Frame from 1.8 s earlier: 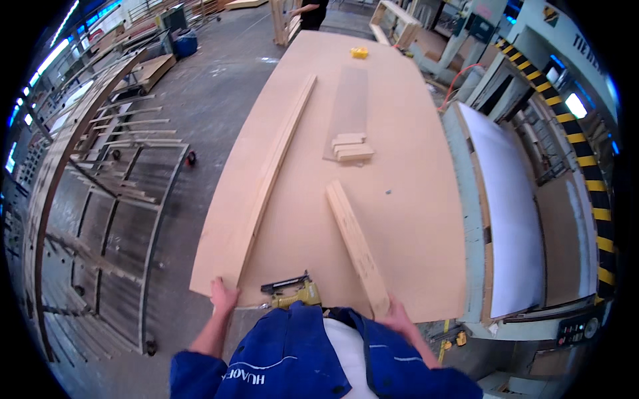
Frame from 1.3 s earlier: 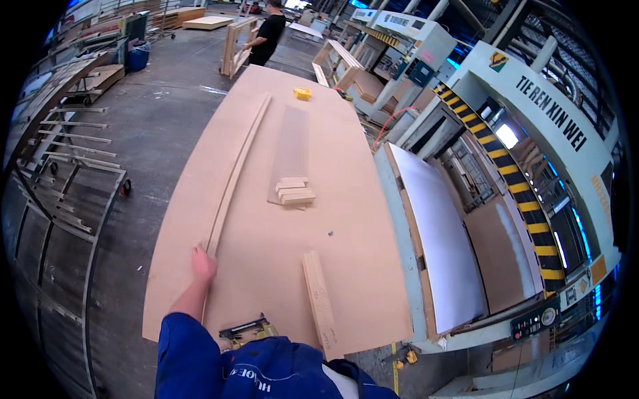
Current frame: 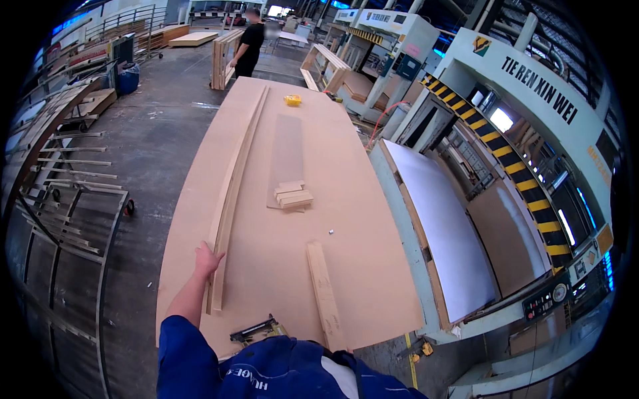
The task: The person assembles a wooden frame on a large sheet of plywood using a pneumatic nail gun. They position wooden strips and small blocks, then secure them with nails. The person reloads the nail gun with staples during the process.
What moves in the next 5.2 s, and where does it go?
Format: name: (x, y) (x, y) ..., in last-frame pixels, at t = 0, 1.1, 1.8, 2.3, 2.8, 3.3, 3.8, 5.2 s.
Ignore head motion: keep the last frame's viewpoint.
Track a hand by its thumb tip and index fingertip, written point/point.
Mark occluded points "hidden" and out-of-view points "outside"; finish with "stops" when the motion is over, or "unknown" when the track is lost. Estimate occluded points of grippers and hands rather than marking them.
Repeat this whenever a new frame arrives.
long wooden strip: (231, 180) (256, 222) (288, 209) (332, 203) (374, 209) (367, 199) (358, 190) (358, 190)
short wooden strip: (319, 294) (319, 294) (319, 294) (319, 294) (319, 294) (319, 294) (303, 275) (290, 265)
short wooden strip: (329, 293) (329, 293) (329, 293) (329, 293) (329, 293) (329, 293) (320, 274) (307, 258)
left hand: (225, 256)/(204, 245) outside (269, 378)/(259, 369) (323, 260)/(341, 265) (299, 341)/(297, 339) (272, 377)/(269, 377) (237, 327)/(223, 317) (227, 326)/(209, 310)
right hand: (330, 357)/(346, 339) (254, 302)/(257, 294) (273, 279)/(263, 283) (339, 319)/(330, 300) (384, 311)/(388, 294) (377, 301)/(383, 288) (331, 343)/(336, 323) (324, 334)/(336, 318)

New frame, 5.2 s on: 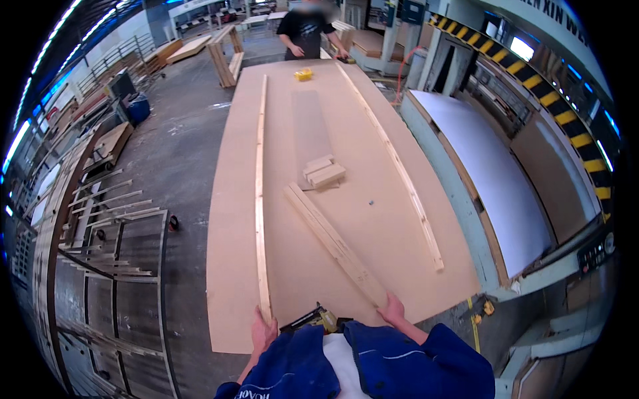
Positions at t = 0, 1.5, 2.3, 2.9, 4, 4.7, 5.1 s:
long wooden strip: (260, 185) (257, 166) stops
short wooden strip: (330, 246) (285, 240) (266, 99) stops
short wooden strip: (339, 241) (334, 251) (338, 259) (356, 268) (360, 288) (347, 273) (347, 273)
left hand: (275, 320)/(256, 307) (302, 318)/(301, 320) (282, 155)/(265, 140) (307, 321)/(306, 312) (316, 293)/(307, 275) (310, 227)/(305, 224) (307, 203)/(301, 198)
right hand: (377, 311)/(387, 293) (375, 318)/(380, 309) (387, 322)/(394, 322) (404, 325)/(416, 323) (431, 323)/(441, 311) (404, 285)/(415, 275) (394, 241)/(410, 250)

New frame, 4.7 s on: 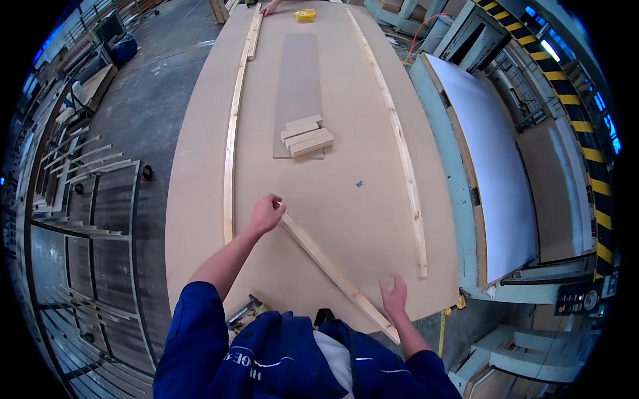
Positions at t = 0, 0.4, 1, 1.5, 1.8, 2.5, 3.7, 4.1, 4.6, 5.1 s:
small wooden block: (304, 122) (304, 122) (304, 122) (298, 125) (298, 127) (292, 131) (311, 17) (311, 17) (311, 17) hidden
small wooden block: (312, 144) (312, 144) (312, 144) (312, 144) (312, 144) (312, 144) (316, 150) (325, 184) (328, 43) hidden
left hand: (283, 207)/(278, 201) (282, 175)/(277, 167) (295, 137)/(286, 123) (291, 139)/(280, 129) (290, 142)/(280, 131) (290, 145)/(281, 132) (306, 172)/(302, 160) (309, 189)/(306, 195) (323, 124)/(316, 104) (297, 158)/(287, 130)
right hand: (381, 286)/(394, 276) (380, 231)/(395, 245) stops

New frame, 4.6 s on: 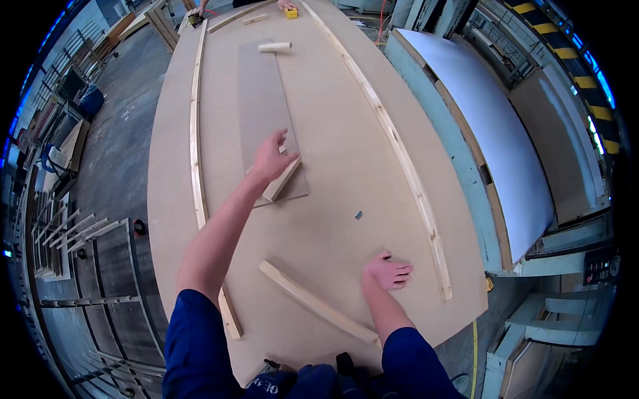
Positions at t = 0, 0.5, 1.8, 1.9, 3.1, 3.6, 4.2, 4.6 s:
short wooden strip: (319, 307) (319, 307) (319, 307) (319, 307) (349, 389) (372, 374) (356, 330) (352, 321)
bunch of small wooden blocks: (281, 178) (281, 171) (282, 383) (282, 382) (204, 339) (199, 351) stops
left hand: (295, 153)/(281, 128) (277, 197)/(257, 166) (293, 391)/(300, 376) (293, 390)/(300, 375) (219, 352)/(189, 349) (249, 363)/(229, 352) (271, 384)/(259, 374) (268, 379)/(253, 370)
right hand: (390, 257)/(412, 265) (391, 257)/(413, 265) (378, 283)/(389, 266) (378, 286)/(387, 269) (357, 391)/(362, 377) (381, 375)/(375, 361) (377, 325)/(362, 318) (376, 316)/(360, 309)

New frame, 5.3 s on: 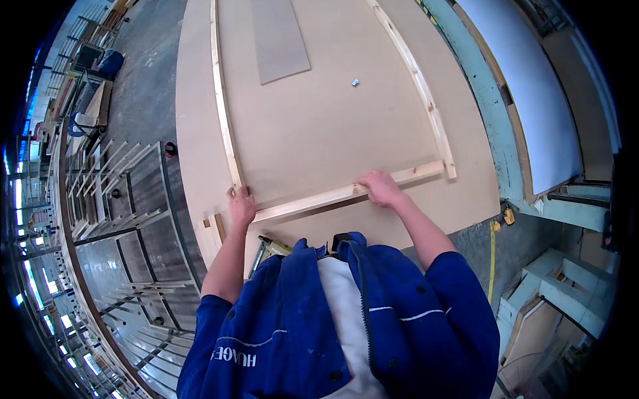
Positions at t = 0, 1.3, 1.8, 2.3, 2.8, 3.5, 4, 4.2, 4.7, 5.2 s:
long wooden strip: (411, 65) (411, 65) (411, 65) (413, 59) (404, 51) (400, 42) (423, 85) stops
long wooden strip: (219, 85) (212, 113) (215, 91) (214, 81) (212, 85) (208, 101) (202, 105) (197, 112) (203, 122) (245, 114)
short wooden strip: (347, 193) (341, 187) (350, 176) (344, 171) stops
small strip of staples: (355, 83) (355, 83) (355, 83) (355, 83) (355, 83) (355, 83) (355, 83) (359, 89) (340, 179) (352, 219)
left hand: (251, 196)/(246, 184) (248, 220)/(236, 196) (237, 209)/(235, 194) (236, 210)/(236, 195) (233, 207)/(237, 195) (237, 208)/(237, 199) (235, 207)/(239, 199) (238, 209)/(242, 201) (238, 207)/(234, 192) (279, 268)/(267, 258)
right hand: (371, 190)/(357, 184) (386, 184)/(372, 172) (376, 178)/(364, 165) (446, 179)/(463, 159) (445, 152)/(452, 146) (438, 151)/(450, 139) (369, 92)/(363, 76) (367, 94)/(367, 84) (343, 183)/(343, 180) (351, 222)/(351, 218)

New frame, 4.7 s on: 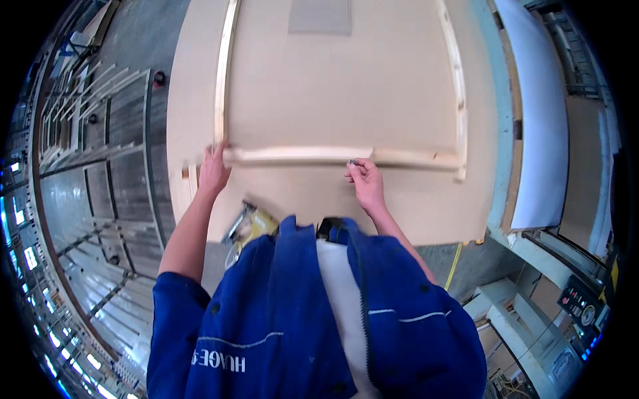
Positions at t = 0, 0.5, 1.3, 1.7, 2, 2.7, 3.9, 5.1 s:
long wooden strip: (225, 55) (292, 62) stops
yellow pneumatic nail gun: (252, 224) (251, 221) (386, 236) (391, 238) (391, 243) (413, 251) (430, 245) (417, 245)
small strip of staples: (352, 163) (348, 206) hidden hidden hidden (351, 205) (391, 240) hidden
left hand: (226, 160)/(225, 142) (253, 234)/(243, 221) (349, 245)/(355, 226) (344, 230)/(346, 204) (346, 239)/(341, 221) (340, 217)/(355, 198) (378, 239)/(379, 238) (270, 208)/(291, 188)
right hand: (351, 166)/(351, 162) (345, 207)/(345, 202) (390, 212)/(370, 198) (396, 211)/(373, 200) (404, 215)/(379, 205) (438, 245)/(415, 230) (453, 239)/(431, 223) (442, 227)/(414, 211)

